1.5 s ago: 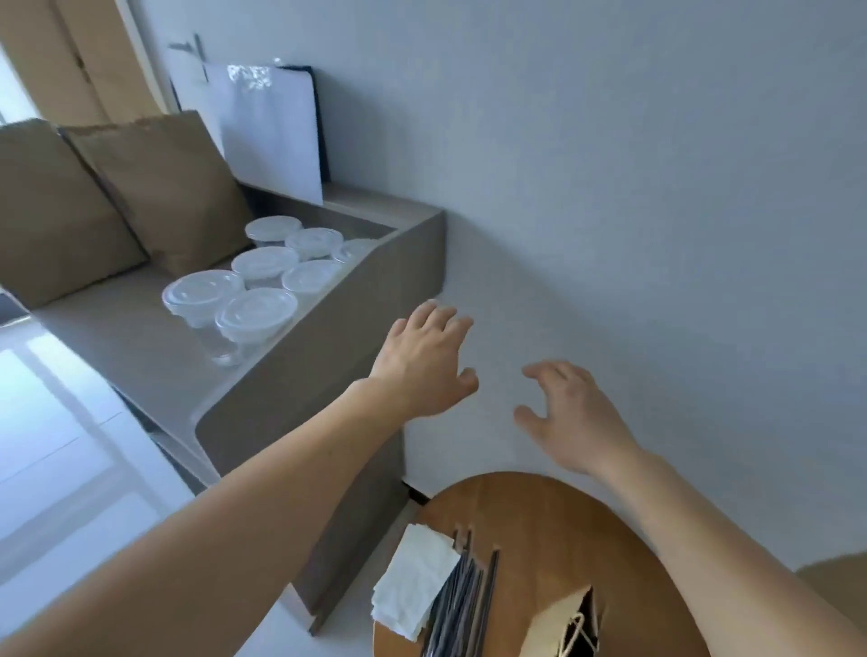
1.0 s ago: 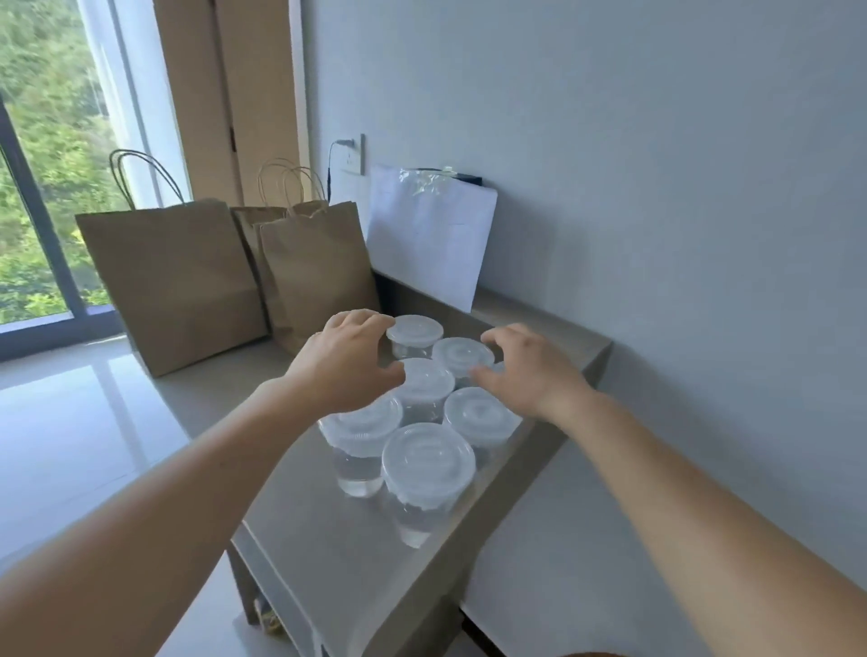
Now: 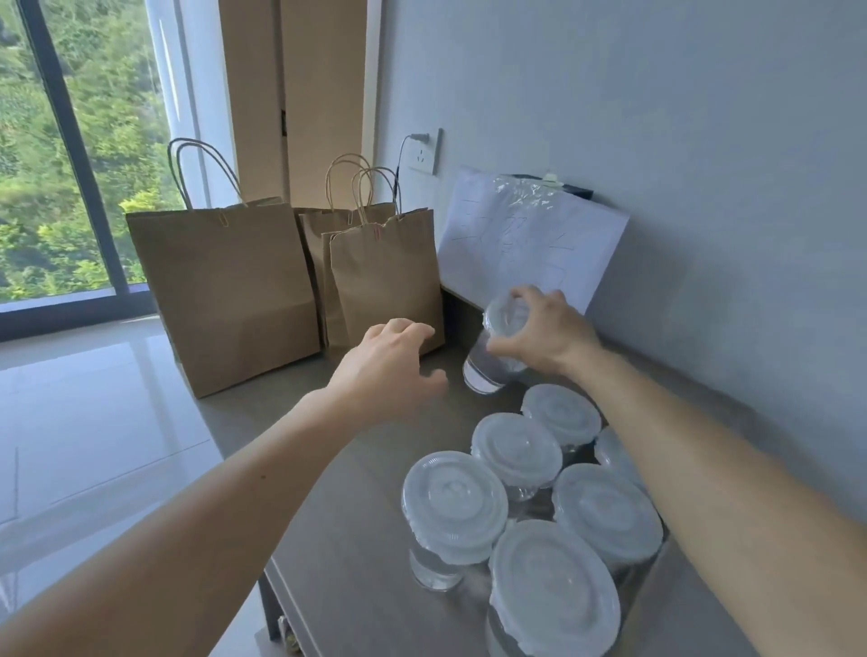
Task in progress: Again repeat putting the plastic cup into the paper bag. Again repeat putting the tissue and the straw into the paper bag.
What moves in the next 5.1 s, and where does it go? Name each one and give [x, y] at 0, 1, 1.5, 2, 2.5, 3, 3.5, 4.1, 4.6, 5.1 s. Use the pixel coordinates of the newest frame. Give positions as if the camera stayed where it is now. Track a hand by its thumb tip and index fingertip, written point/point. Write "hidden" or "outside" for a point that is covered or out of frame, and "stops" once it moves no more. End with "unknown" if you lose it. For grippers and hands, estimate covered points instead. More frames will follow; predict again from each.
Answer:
clear lidded plastic cup: [497, 347] outside outside outside outside outside outside outside hidden hidden
left hand: [443, 367]/[431, 322] outside outside outside outside outside outside outside outside outside
right hand: [486, 343]/[509, 294] outside outside unknown

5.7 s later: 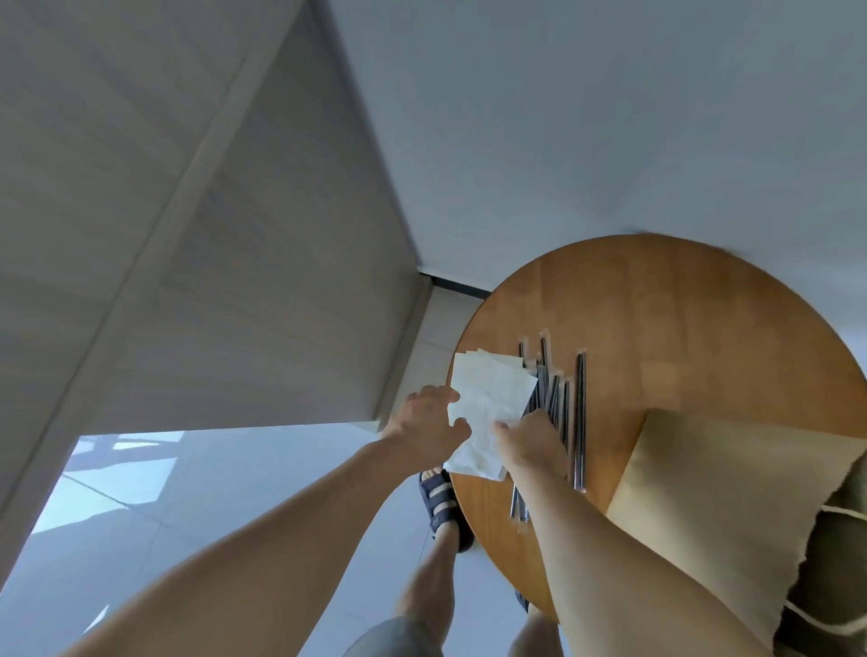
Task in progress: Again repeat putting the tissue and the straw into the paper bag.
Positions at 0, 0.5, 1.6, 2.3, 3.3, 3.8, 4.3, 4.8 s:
brown paper bag: [738, 528] [738, 528] [738, 528] [738, 528] [738, 528] [725, 567] [755, 598] [787, 557]
white tissue: [488, 410] [483, 411] [506, 409] [589, 379] outside outside [840, 464] [758, 544]
wrapped black straw: [580, 420] [580, 420] [586, 406] [592, 391] hidden outside [856, 490] [761, 534]
left hand: [463, 414]/[456, 387] [466, 401]/[456, 407] [493, 396]/[497, 391] [564, 369]/[577, 376] outside [780, 561]/[720, 565] [762, 559]/[762, 599] [728, 535]/[721, 581]
right hand: [503, 422]/[518, 434] [502, 422]/[509, 417] [570, 436]/[578, 438] [571, 448]/[569, 459] outside outside [832, 488]/[837, 470] [764, 562]/[760, 552]

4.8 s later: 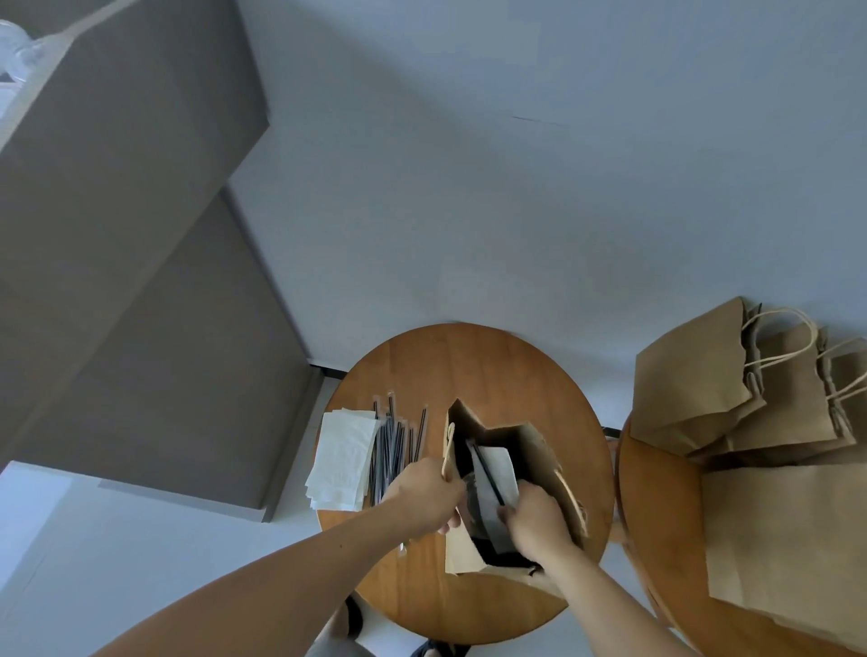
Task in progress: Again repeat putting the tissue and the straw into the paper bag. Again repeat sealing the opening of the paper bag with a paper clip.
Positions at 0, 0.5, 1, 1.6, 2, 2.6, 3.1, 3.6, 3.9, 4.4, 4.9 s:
brown paper bag: [509, 499] [501, 503] [489, 507] [485, 502] [489, 526] [504, 489] [513, 481] [517, 483] [514, 482] [509, 483] [495, 495]
white tissue: [493, 493] [474, 504] [485, 508] hidden hidden hidden hidden hidden hidden hidden hidden
wrapped black straw: [490, 484] [479, 498] [489, 505] hidden hidden hidden hidden hidden hidden hidden hidden
white paper clip: hidden hidden hidden hidden hidden hidden hidden hidden [564, 512] [570, 495] [534, 455]
left hand: [459, 476]/[460, 508] [451, 486]/[446, 508] [446, 487]/[443, 506] [521, 558]/[497, 521] [483, 498]/[484, 520] [487, 456]/[483, 455] stops
right hand: [499, 505]/[496, 499] [481, 498]/[484, 497] [483, 448]/[502, 431] [512, 486]/[504, 512] [531, 474]/[517, 421] [548, 445]/[548, 442] [581, 506]/[580, 520] [566, 512]/[576, 527] [569, 510]/[576, 525] [570, 503]/[573, 505] [528, 462]/[539, 450]

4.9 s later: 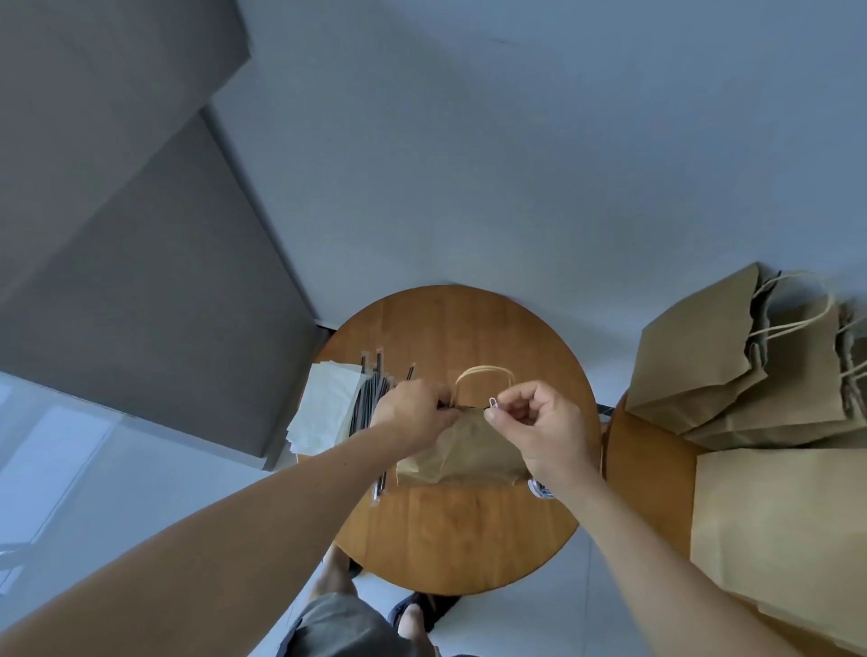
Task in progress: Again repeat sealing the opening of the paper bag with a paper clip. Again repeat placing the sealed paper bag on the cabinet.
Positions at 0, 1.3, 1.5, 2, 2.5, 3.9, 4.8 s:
brown paper bag: [463, 448] [464, 447] [467, 448] [461, 445] [473, 444] hidden outside
white paper clip: [493, 404] [467, 400] [469, 401] [467, 411] [469, 409] hidden hidden
left hand: [454, 407]/[451, 408] [460, 402]/[469, 401] [459, 403]/[465, 405] [448, 413]/[454, 397] [403, 423]/[411, 424] unknown
right hand: [487, 410]/[498, 399] [474, 401]/[478, 400] [471, 398]/[472, 398] [475, 402]/[476, 393] [534, 422]/[535, 411] unknown

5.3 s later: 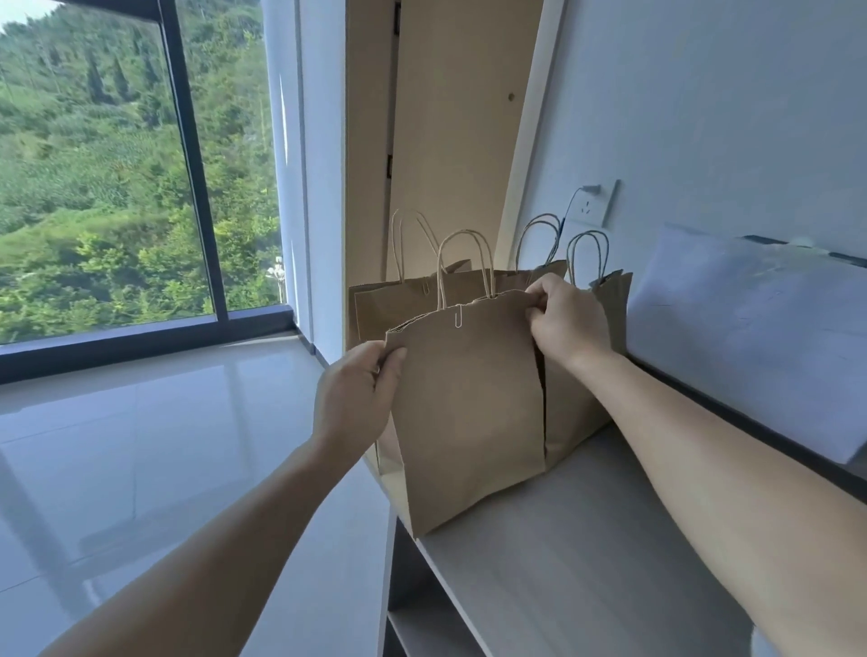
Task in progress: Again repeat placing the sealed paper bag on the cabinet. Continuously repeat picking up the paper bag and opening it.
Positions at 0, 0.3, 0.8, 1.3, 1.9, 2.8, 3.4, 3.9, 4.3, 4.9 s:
left hand: [395, 351]/[387, 375] [408, 346]/[403, 368] [413, 349]/[402, 356] [544, 421]/[546, 344] unknown
right hand: [531, 308]/[524, 303] [540, 310]/[533, 302] [540, 320]/[535, 295] [591, 403]/[614, 350] unknown

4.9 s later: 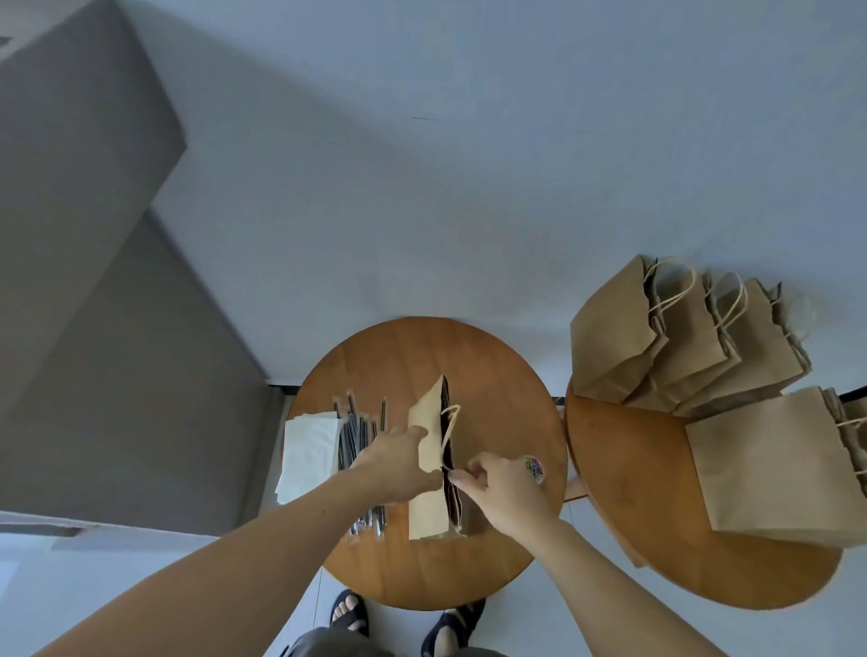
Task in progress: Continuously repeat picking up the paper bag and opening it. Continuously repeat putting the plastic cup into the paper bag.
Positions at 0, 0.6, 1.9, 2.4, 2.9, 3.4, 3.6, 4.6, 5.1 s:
clear lidded plastic cup: outside outside outside outside outside outside outside outside [404, 252]
left hand: [441, 476]/[423, 427] [428, 466]/[419, 477] [404, 458]/[395, 393] [359, 323]/[333, 269] outside outside outside outside [333, 285]/[325, 215]
right hand: [449, 469]/[466, 480] [475, 462]/[484, 449] [477, 452]/[474, 401] [419, 331]/[424, 300] [54, 148]/[66, 98] outside outside outside [376, 254]/[393, 166]

